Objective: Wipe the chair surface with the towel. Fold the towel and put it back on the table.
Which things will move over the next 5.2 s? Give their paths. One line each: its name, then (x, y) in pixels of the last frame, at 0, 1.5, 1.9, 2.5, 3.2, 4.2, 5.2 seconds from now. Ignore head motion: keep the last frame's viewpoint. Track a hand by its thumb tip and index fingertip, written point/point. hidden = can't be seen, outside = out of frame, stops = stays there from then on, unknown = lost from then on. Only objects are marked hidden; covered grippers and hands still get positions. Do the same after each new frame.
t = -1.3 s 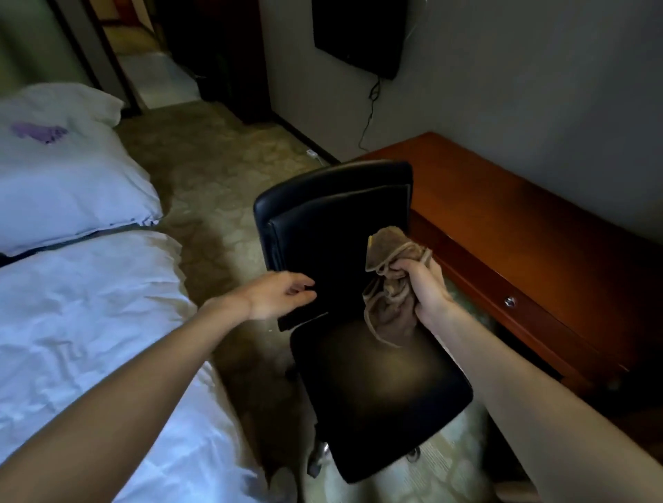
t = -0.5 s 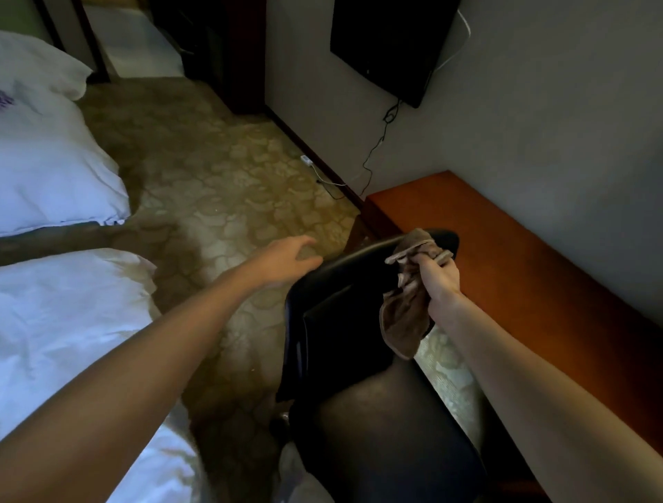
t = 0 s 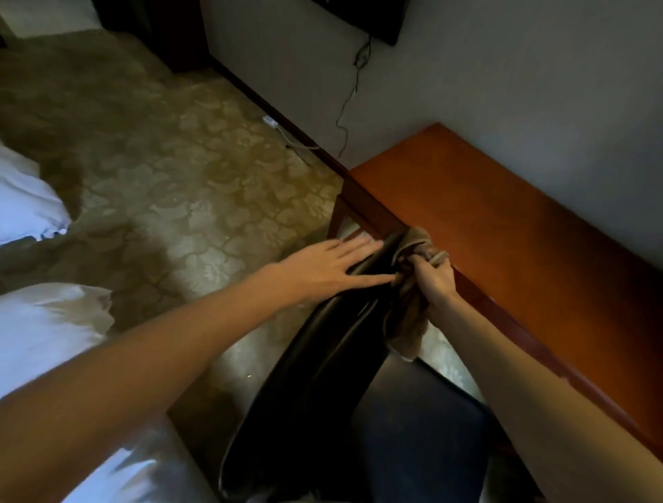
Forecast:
black office chair: (357, 399) (355, 459) (354, 448) (373, 431) (389, 354) (373, 331) (373, 331)
brown towel: (410, 290) outside outside outside (462, 332) (385, 130) (322, 61)
left hand: (327, 281)/(389, 270) (281, 440)/(308, 385) (289, 400)/(311, 363) (310, 438)/(301, 386) (358, 294)/(353, 259) (368, 109)/(371, 110) (327, 32)/(333, 56)
right hand: (405, 253)/(419, 257) (400, 497)/(427, 477) unknown

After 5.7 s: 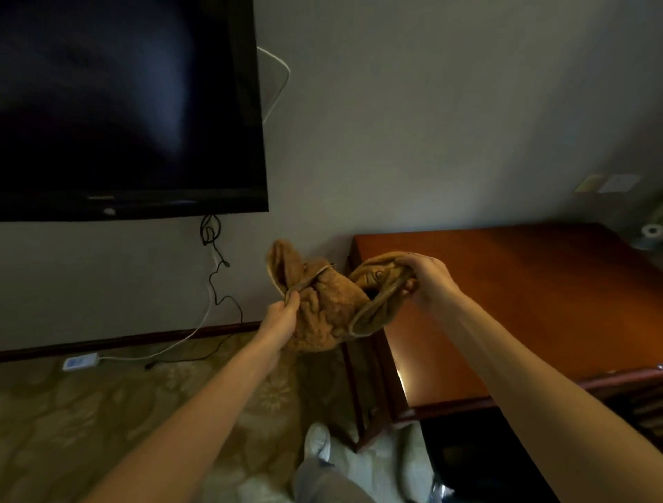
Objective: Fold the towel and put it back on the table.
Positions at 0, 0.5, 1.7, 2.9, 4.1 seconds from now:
brown towel: (331, 301) (411, 242) (487, 220) (493, 237) (532, 230)
left hand: (295, 288)/(303, 301) (376, 230)/(375, 252) (577, 132)/(572, 143) (518, 168)/(514, 173) (533, 154)/(535, 154)
right hand: (397, 266)/(389, 265) (451, 180)/(438, 179) (471, 245)/(475, 239) (581, 217)/(580, 235) (646, 244)/(652, 246)

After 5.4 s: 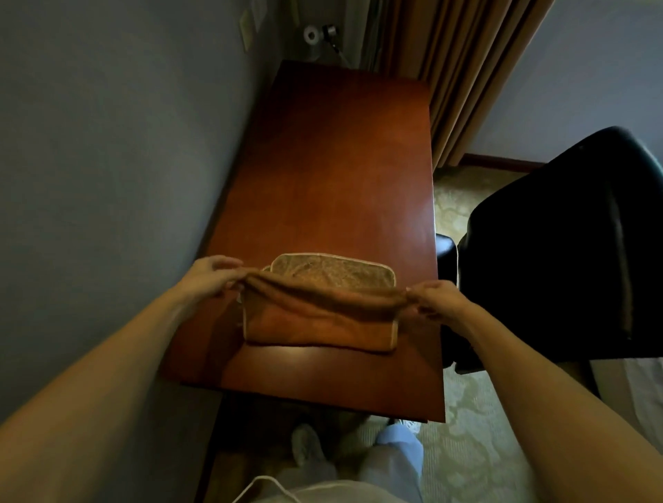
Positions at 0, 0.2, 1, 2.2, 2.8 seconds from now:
brown towel: (321, 306) (320, 295) (318, 296) (330, 291) (306, 304)
left hand: (250, 271)/(244, 265) (261, 262)/(240, 241) (257, 270)/(246, 270) (279, 259)/(252, 265) (244, 296)/(231, 302)
right hand: (409, 297)/(408, 300) (405, 275)/(402, 264) (366, 271)/(378, 266) (381, 277)/(407, 281) (349, 303)/(366, 303)

